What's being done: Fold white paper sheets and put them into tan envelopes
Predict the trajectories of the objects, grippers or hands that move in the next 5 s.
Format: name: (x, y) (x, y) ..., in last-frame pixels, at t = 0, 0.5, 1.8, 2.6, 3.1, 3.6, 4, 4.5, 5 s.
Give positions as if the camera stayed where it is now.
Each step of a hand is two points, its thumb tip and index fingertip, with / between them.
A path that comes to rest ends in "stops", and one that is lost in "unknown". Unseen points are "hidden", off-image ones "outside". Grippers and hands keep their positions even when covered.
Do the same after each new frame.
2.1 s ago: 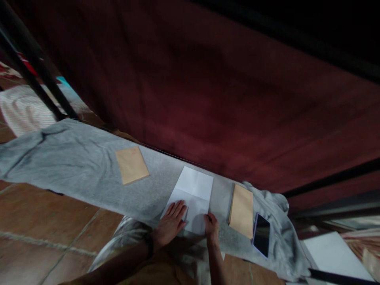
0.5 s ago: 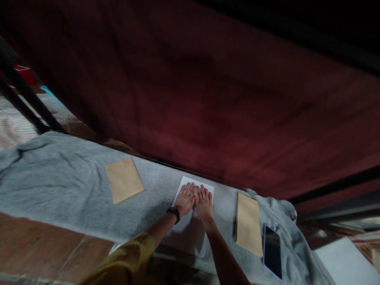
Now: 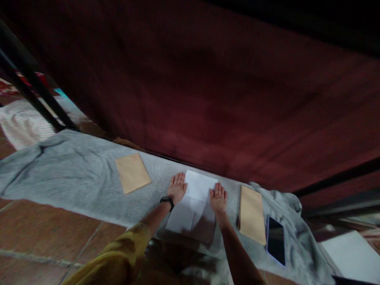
left hand: (186, 184)/(185, 174) (191, 197)/(190, 185) (192, 216)/(194, 203) (200, 224)/(202, 210) (184, 211)/(186, 198) (201, 190)/(204, 182) (190, 181)/(191, 172) (189, 217)/(194, 205) (173, 234)/(178, 218)
right hand: (211, 190)/(213, 183) (206, 208)/(211, 199) unknown

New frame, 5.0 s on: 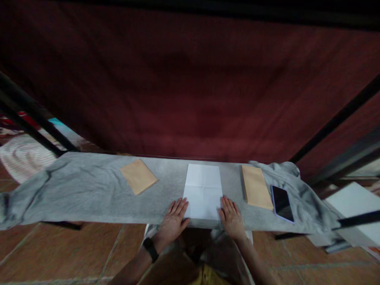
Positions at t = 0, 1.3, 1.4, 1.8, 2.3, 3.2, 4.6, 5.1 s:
left hand: (188, 218)/(189, 204) (187, 189)/(184, 179) (185, 193)/(180, 181) (182, 196)/(184, 185) (198, 192)/(200, 182) (203, 187)/(204, 179) (203, 218)/(202, 203) (184, 208)/(182, 197)
right hand: (220, 211)/(222, 199) (220, 196)/(219, 198) (219, 194)/(219, 196) (219, 196)/(218, 192) (199, 187)/(196, 181) (207, 186)/(208, 178) (201, 190)/(199, 181) (212, 196)/(215, 186)

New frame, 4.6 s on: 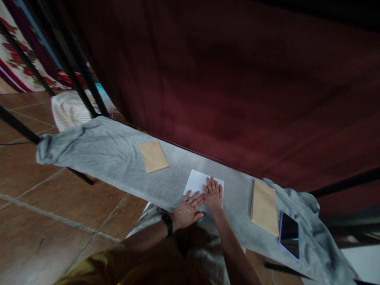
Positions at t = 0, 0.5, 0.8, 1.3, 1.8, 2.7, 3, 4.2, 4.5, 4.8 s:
white paper sheet: (204, 190) (205, 187) (205, 188) (209, 176) (207, 193) (201, 191) stops
left hand: (203, 216)/(206, 201) (187, 199)/(187, 189) (192, 189)/(191, 183) (197, 178)/(199, 176) (191, 191)/(191, 175) (198, 191)/(202, 181) (194, 187)/(192, 176) (198, 190)/(201, 180) (194, 188)/(193, 177) (188, 188)/(187, 177)
right hand: (207, 189)/(207, 180) (217, 198)/(222, 190) (203, 205)/(206, 194) (216, 194)/(214, 185) (223, 210)/(224, 203) (202, 191)/(203, 182) (209, 192)/(213, 183) (202, 188)/(203, 180) (209, 191)/(214, 183) (215, 199)/(220, 190)

